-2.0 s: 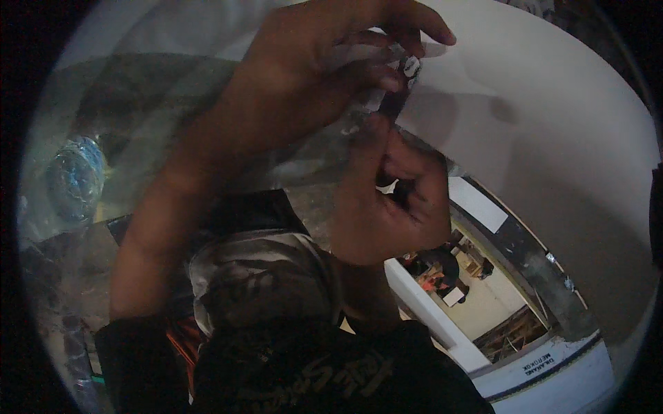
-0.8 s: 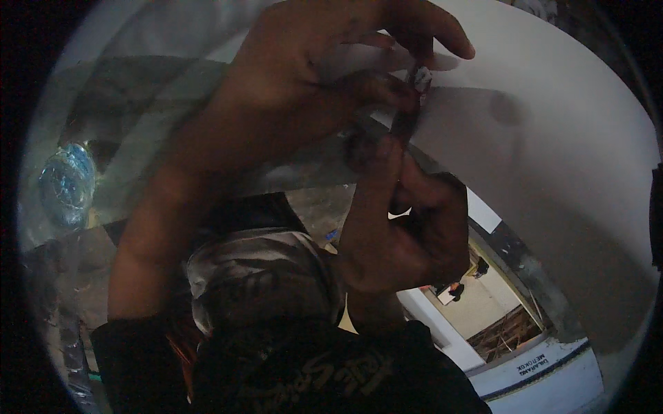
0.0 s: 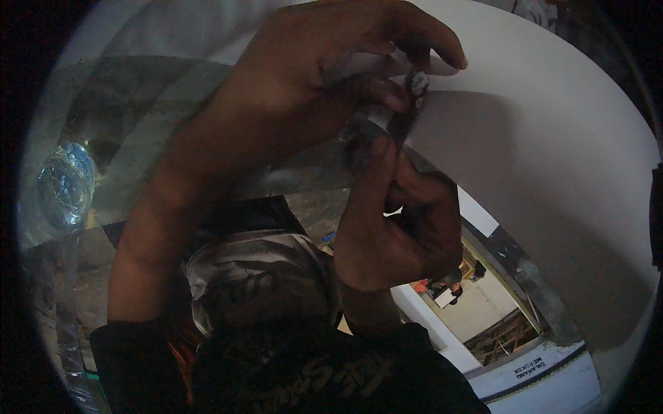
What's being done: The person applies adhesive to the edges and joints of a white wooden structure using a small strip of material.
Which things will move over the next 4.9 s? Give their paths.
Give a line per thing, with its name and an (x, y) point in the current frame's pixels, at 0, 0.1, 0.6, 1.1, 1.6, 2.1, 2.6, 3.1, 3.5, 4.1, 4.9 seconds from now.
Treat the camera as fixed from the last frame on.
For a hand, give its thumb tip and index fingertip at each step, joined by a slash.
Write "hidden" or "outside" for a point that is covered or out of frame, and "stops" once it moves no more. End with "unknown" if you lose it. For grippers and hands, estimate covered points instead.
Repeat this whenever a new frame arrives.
snap-off cutter blade: (402, 121) (390, 111) (342, 94) (352, 95) (378, 86) (374, 83) (363, 89) (361, 89) (360, 86) (362, 79) (326, 86)
left hand: (405, 95)/(439, 53) (416, 86)/(438, 53) (340, 70)/(390, 40) (368, 69)/(404, 38) (371, 76)/(391, 19) (383, 80)/(395, 14) (372, 75)/(395, 26) (362, 78)/(404, 27) (362, 76)/(386, 16) (359, 64)/(382, 6) (354, 65)/(380, 12)
right hand: (380, 146)/(385, 168) (367, 139)/(376, 154) (329, 114)/(334, 130) (348, 103)/(350, 110) (366, 105)/(366, 118) (371, 86)/(367, 105) (348, 110)/(350, 114) (343, 104)/(349, 112) (344, 105)/(349, 122) (350, 92)/(352, 114) (324, 89)/(325, 103)

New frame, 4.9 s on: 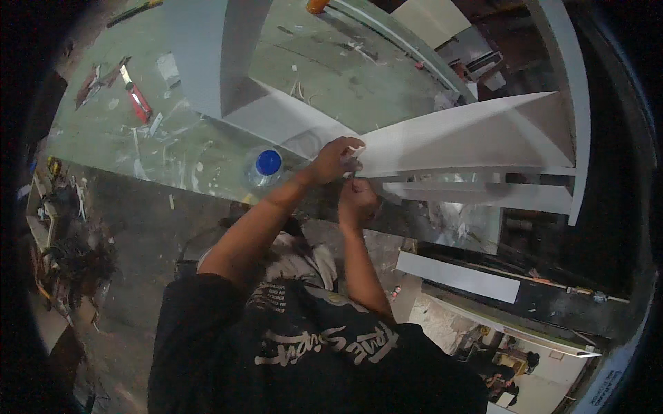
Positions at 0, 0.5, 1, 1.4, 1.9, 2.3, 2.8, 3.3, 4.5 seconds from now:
snap-off cutter blade: (351, 176) (350, 179) (372, 200) (379, 196) (378, 171) (378, 173) (365, 170) (359, 174) (376, 174)
left hand: (359, 167)/(363, 146) (357, 173)/(363, 145) (358, 174)/(363, 144) (355, 177)/(360, 155) (357, 183)/(359, 166) (354, 182)/(358, 167) (352, 174)/(350, 156) (360, 164)/(368, 152) (377, 163)/(383, 159)
right hand: (351, 176)/(352, 183) (347, 182)/(348, 184) (368, 206)/(373, 212) (376, 204)/(380, 213) (378, 182)/(380, 190) (376, 182)/(379, 189) (364, 179)/(366, 186) (357, 183)/(360, 191) (368, 183)/(369, 190)

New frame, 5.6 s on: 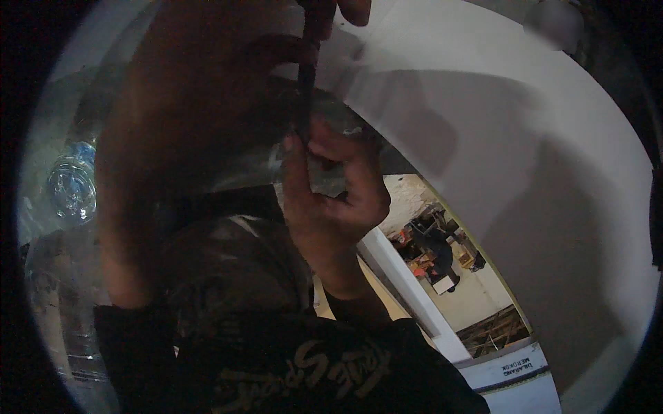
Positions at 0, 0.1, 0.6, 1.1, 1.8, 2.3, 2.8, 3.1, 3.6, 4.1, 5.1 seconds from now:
snap-off cutter blade: (305, 93) (332, 94) (370, 102) (392, 130) (494, 296) (500, 403) (493, 369) (497, 371) (489, 367) (504, 340) hidden
left hand: (318, 72)/(351, 31) (329, 74)/(360, 35) (331, 52)/(350, 15) (395, 295)/(465, 239) (436, 336)/(524, 265) (468, 390)/(540, 384) (444, 331)/(540, 331) (447, 331)/(542, 322) (433, 322)/(515, 310) (427, 323)/(512, 285) (470, 388)/(571, 374)
right hand: (298, 141)/(321, 129) (310, 145)/(333, 132) (346, 152)/(367, 142) (356, 186)/(379, 182) (453, 313)/(469, 318) (472, 376)/(485, 369) (471, 370)/(487, 353) (475, 371)/(488, 361) (465, 364)/(479, 357) (470, 328)/(490, 331) (481, 340)/(490, 333)

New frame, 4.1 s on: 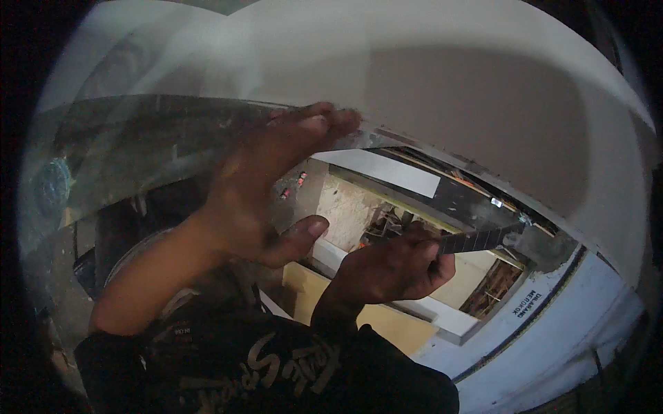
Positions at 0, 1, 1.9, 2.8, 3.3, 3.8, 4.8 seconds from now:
snap-off cutter blade: (461, 243) hidden (476, 229) (470, 224) stops
left hand: (323, 227)/(337, 120) (438, 294)/(525, 180) (409, 257)/(475, 144) (494, 277)/(575, 219) (442, 242)/(511, 154) (260, 175)/(267, 98) (327, 192)/(362, 116)
right hand: (414, 248)/(441, 243) (432, 252)/(442, 245) (453, 239)/(457, 239) (459, 233)/(455, 234) (459, 231)/(457, 235) (457, 229)/(456, 231) (454, 228)/(455, 230)

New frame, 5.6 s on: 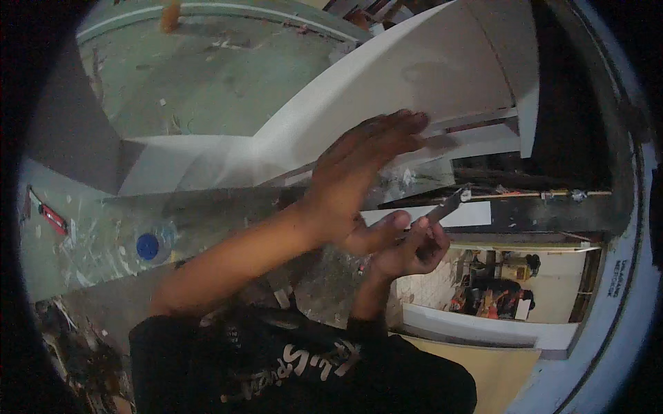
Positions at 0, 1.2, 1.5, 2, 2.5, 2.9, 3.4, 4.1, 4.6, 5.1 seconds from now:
snap-off cutter blade: (439, 212) (461, 225) (488, 214) (508, 186) (508, 163) (492, 154) (489, 125) (471, 139) (474, 136) (466, 132)
left hand: (397, 214)/(411, 135) (397, 197)/(398, 149) (382, 184)/(378, 143) (377, 146)/(370, 112) (394, 68)/(393, 45) (356, 113)/(359, 94) (362, 130)/(368, 111) (384, 121)/(387, 100) (409, 111)/(411, 85) (436, 100)/(436, 73)
right hand: (422, 219)/(429, 225) (439, 234)/(445, 237) (484, 230)/(490, 223) (520, 208)/(528, 203) (520, 177)/(523, 172) (506, 156)/(504, 151) (500, 139)/(491, 132) (487, 137)/(473, 138) (497, 138)/(465, 133) (468, 127)/(448, 128)

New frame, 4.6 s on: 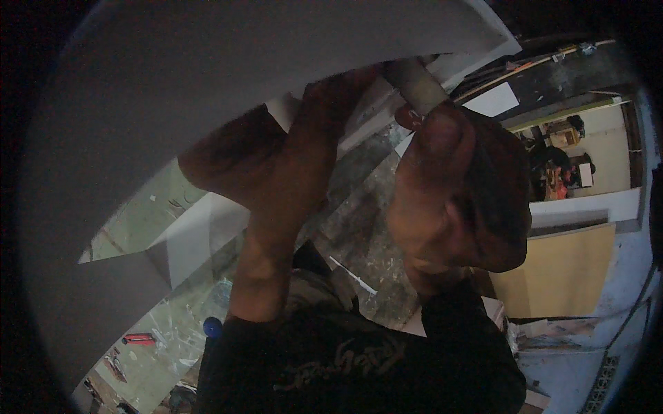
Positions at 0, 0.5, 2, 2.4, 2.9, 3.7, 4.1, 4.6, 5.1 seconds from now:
snap-off cutter blade: (427, 97) (411, 103) (375, 121) (360, 139) (332, 162) (385, 211) (423, 193) (422, 189) (420, 187)
left hand: (333, 100)/(307, 77) (349, 75)/(315, 48) (338, 94)/(272, 88) (323, 108)/(279, 106) (302, 132)/(272, 136) (334, 236)/(301, 154) (364, 248)/(302, 115) (389, 259)/(326, 104) (375, 298)/(262, 105)
right hand: (454, 116)/(410, 104) (398, 117)/(386, 105) (392, 131)/(386, 132) (364, 146)/(376, 138) (336, 165)/(341, 158) (388, 217)/(387, 211) (427, 201)/(418, 198) (428, 193)/(420, 193) (427, 189)/(416, 192)

